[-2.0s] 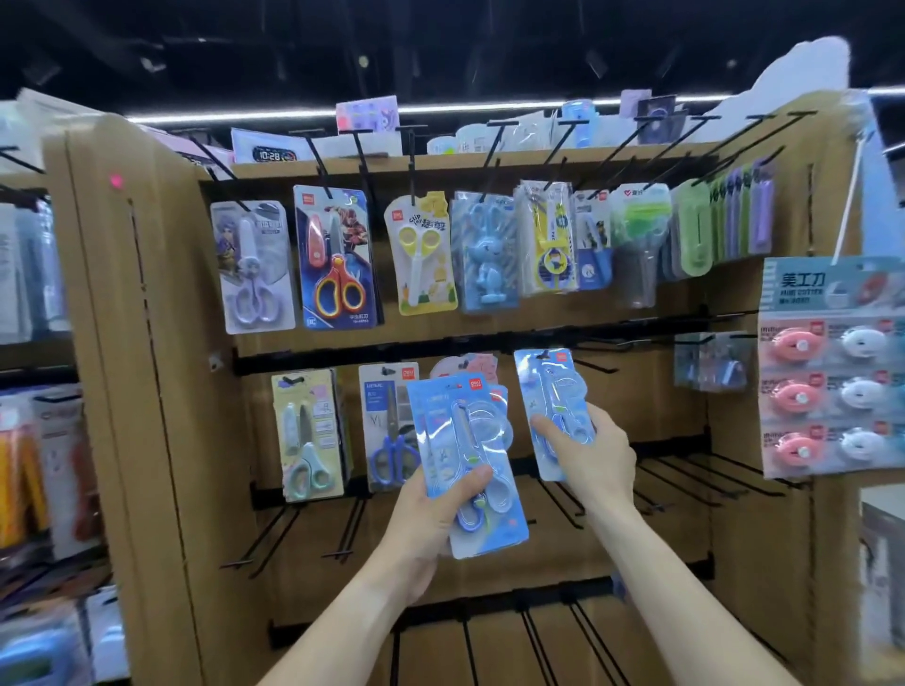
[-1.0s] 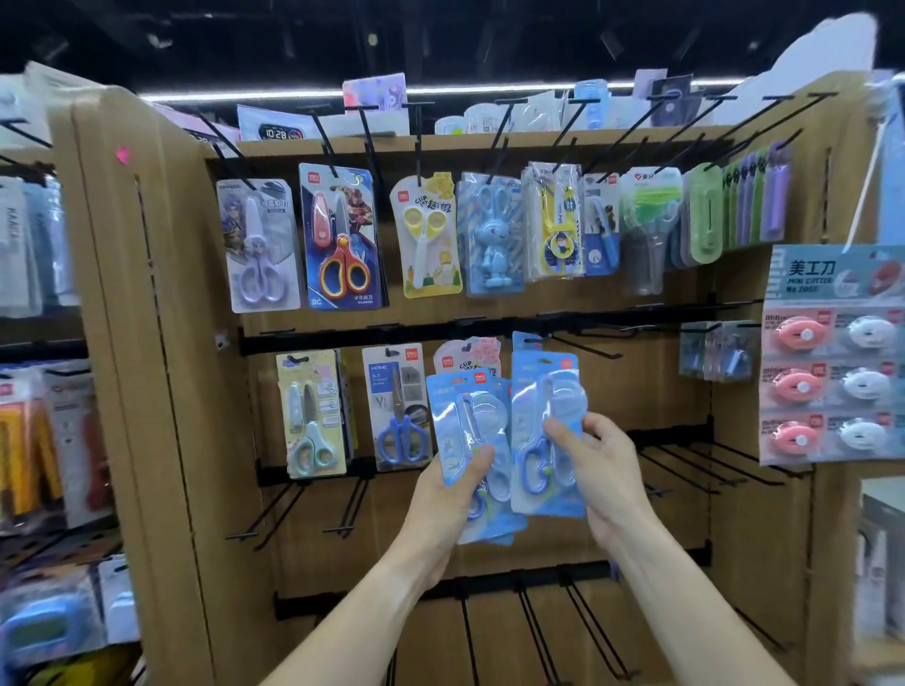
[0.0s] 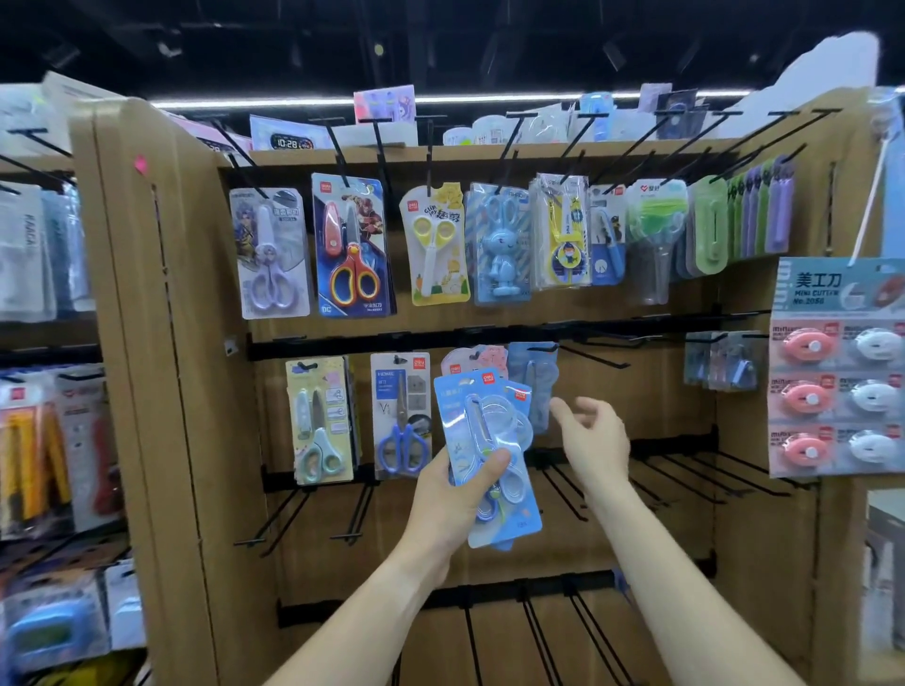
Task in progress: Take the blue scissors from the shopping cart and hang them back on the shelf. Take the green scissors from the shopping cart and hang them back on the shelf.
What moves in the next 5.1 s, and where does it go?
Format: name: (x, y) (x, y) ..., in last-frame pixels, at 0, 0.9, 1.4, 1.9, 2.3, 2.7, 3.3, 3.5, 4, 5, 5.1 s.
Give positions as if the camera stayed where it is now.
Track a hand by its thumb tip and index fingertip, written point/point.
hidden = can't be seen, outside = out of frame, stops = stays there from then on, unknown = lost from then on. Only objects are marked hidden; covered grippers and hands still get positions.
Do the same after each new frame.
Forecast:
blue scissors blister pack: (491, 457) (571, 404) (548, 400) (531, 369) (531, 369) hidden hidden hidden hidden hidden hidden
blue scissors blister pack: hidden (479, 446) (494, 447) (538, 445) (562, 401) (550, 403) (534, 394) stops
left hand: (507, 449)/(500, 439) (486, 468)/(487, 431) (499, 474)/(503, 442) (541, 497)/(525, 457) (567, 453)/(541, 410) (551, 463)/(529, 411) (384, 613)/(393, 556) outside outside outside outside
right hand: (549, 401)/(569, 403) (571, 438)/(593, 427) (552, 428)/(564, 427) (506, 475)/(551, 445) (531, 425)/(576, 394) (524, 420)/(560, 390) (416, 614)/(434, 566) outside outside outside outside

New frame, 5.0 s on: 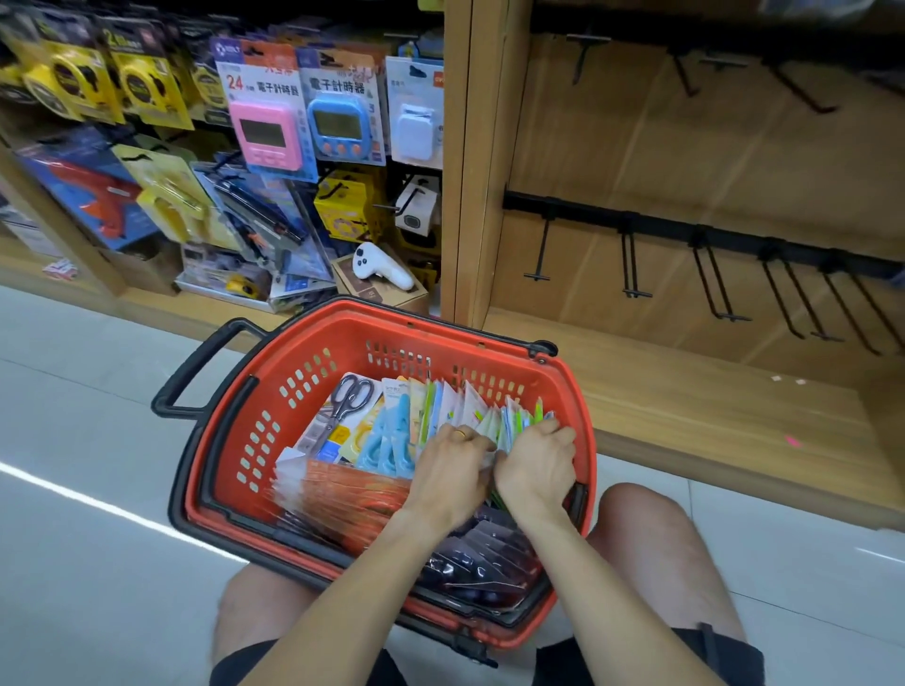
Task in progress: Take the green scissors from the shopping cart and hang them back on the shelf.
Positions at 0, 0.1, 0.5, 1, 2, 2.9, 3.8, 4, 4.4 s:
green scissors in green packet: hidden hidden hidden hidden (549, 391) (894, 329) outside outside outside
left hand: (487, 456)/(487, 444) (479, 462)/(481, 451) (465, 470)/(481, 451) (474, 469)/(484, 452) (554, 385)/(551, 373) (896, 377)/(856, 329) outside outside outside
right hand: (509, 453)/(548, 432) (493, 455)/(541, 435) (506, 430)/(546, 420) (519, 450)/(547, 414) (568, 384)/(583, 364) outside outside outside outside

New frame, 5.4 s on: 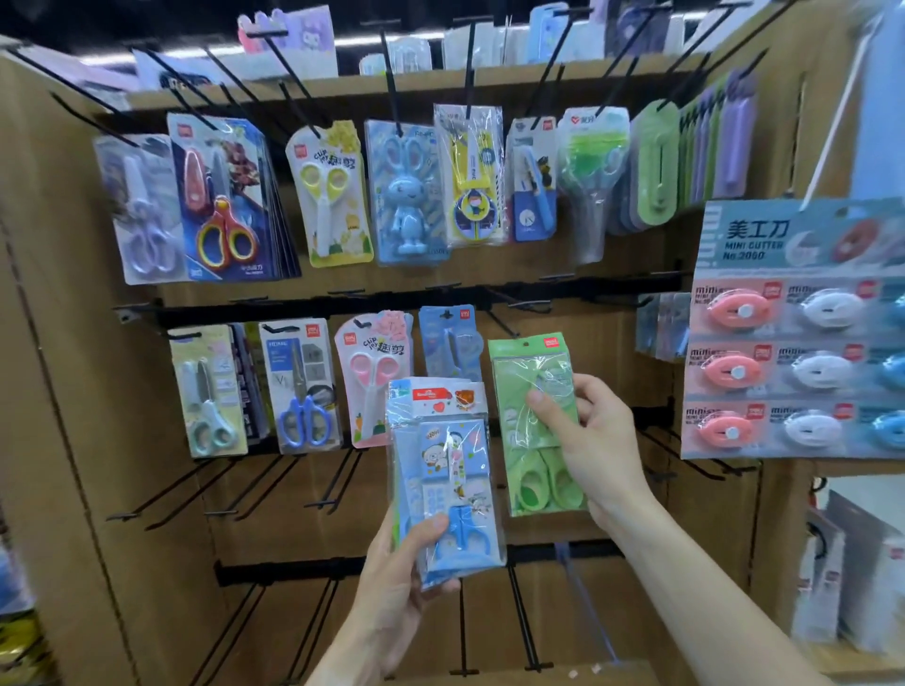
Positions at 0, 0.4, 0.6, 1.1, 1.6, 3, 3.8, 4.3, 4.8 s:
green scissors in green packet: (539, 424) (532, 430) (549, 417) (578, 402) (563, 378) (522, 344) hidden hidden hidden
blue scissors in cartoon packet: (448, 481) (440, 475) (443, 473) (474, 466) (495, 448) (589, 393) (547, 365) (525, 320) (525, 320)
blue scissors in light blue packet: hidden hidden hidden hidden hidden (497, 456) (490, 449) (526, 441) (564, 382)
left hand: (456, 528)/(444, 490) (448, 529)/(436, 488) (451, 528)/(440, 489) (484, 517)/(464, 477) (498, 496)/(486, 458) (509, 486)/(493, 455) (500, 479)/(488, 451) (519, 463)/(506, 449) (487, 474)/(482, 455)
right hand: (535, 392)/(543, 384) (527, 398)/(565, 340) (542, 385)/(556, 335) (573, 374)/(579, 331) (557, 353)/(560, 312) (580, 369)/(591, 357) (542, 343)/(539, 311) (535, 419)/(551, 408) (569, 359)/(565, 313)

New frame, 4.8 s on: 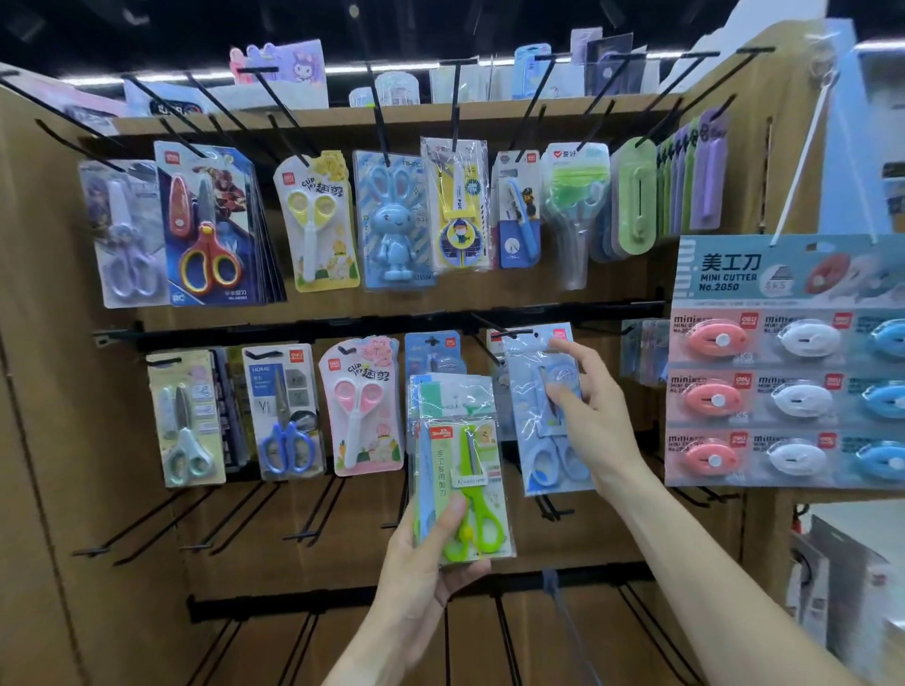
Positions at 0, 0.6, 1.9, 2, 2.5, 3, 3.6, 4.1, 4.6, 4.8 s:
blue scissors in light blue packet: (549, 410) (519, 382) hidden hidden hidden hidden hidden hidden hidden hidden
lime green scissors in clear packet: (467, 471) (469, 464) (547, 407) (548, 403) (527, 392) (522, 365) hidden hidden hidden hidden
blue and yellow scissors in clear packet: hidden hidden (451, 473) (448, 474) (450, 474) (498, 468) (551, 402) (528, 391) (520, 348) (520, 348)
lime green scissors in clear packet: hidden hidden hidden hidden hidden (473, 503) (481, 467) (474, 464) (513, 464) (543, 438)
blue scissors in cartoon packet: hidden hidden (485, 410) (483, 410) (481, 406) hidden hidden hidden (468, 436) (481, 448)
left hand: (471, 507)/(467, 485) (476, 500)/(471, 475) (476, 501)/(471, 478) (473, 503)/(468, 479) (476, 503)/(472, 478) (507, 495)/(500, 475) (470, 480)/(482, 473) (465, 479)/(477, 470) (466, 475)/(490, 465) (474, 481)/(484, 465)
right hand: (554, 387)/(549, 342) (532, 372)/(541, 352) (545, 386)/(545, 340) (545, 382)/(545, 335) (528, 376)/(529, 340) (503, 462)/(528, 445) (563, 398)/(544, 341) (545, 381)/(529, 338) (502, 446)/(515, 434) (536, 415)/(558, 385)

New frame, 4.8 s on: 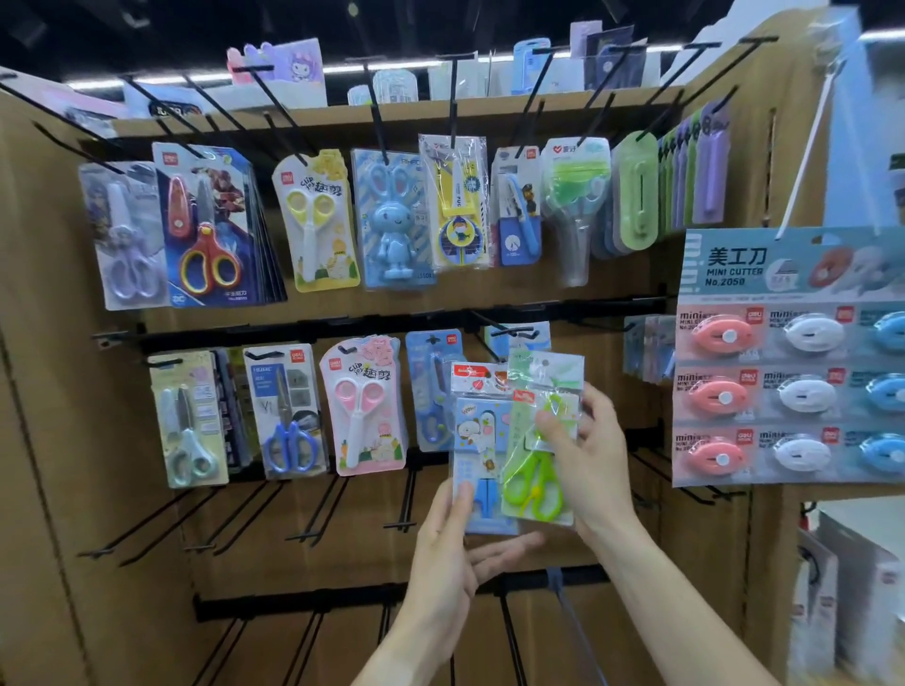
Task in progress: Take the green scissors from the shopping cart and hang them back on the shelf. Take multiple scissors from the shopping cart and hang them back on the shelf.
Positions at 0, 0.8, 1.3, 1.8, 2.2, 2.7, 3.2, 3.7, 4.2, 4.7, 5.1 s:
lime green scissors in clear packet: (542, 437) (525, 391) (508, 369) (508, 369) hidden hidden hidden hidden hidden hidden hidden
blue scissors in cartoon packet: (482, 447) (475, 447) (535, 443) (542, 403) (525, 392) (507, 388) stops
left hand: (475, 480)/(485, 464) (460, 479)/(474, 464) (523, 476)/(525, 464) (533, 445)/(516, 424) (508, 463)/(491, 427) outside/(261, 654) outside outside outside outside outside
right hand: (538, 413)/(560, 383) (528, 375)/(533, 335) (527, 427)/(550, 396) (528, 386)/(548, 340) (518, 385)/(533, 336) outside/(286, 638) outside outside outside outside outside

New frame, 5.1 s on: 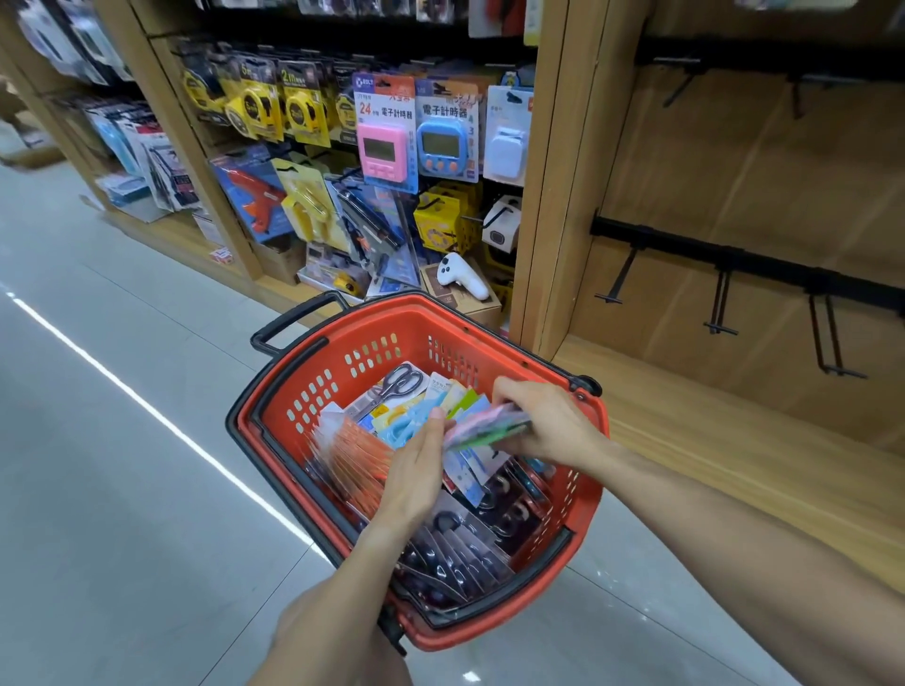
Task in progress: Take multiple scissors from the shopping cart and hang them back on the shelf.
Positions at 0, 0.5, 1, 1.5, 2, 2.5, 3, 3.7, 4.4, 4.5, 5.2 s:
pink scissors in pink packet: (488, 420) (598, 316) (723, 419) outside outside hidden hidden hidden hidden hidden outside
bunch of blue, pink and green scissor packets: (484, 431) (562, 391) (621, 410) (765, 397) outside outside outside outside outside outside outside
left hand: (437, 409)/(460, 417) (634, 507)/(520, 369) (722, 509)/(714, 462) outside outside outside unknown
right hand: (496, 442)/(504, 416) (539, 391)/(568, 372) (735, 362)/(682, 390) outside outside unknown

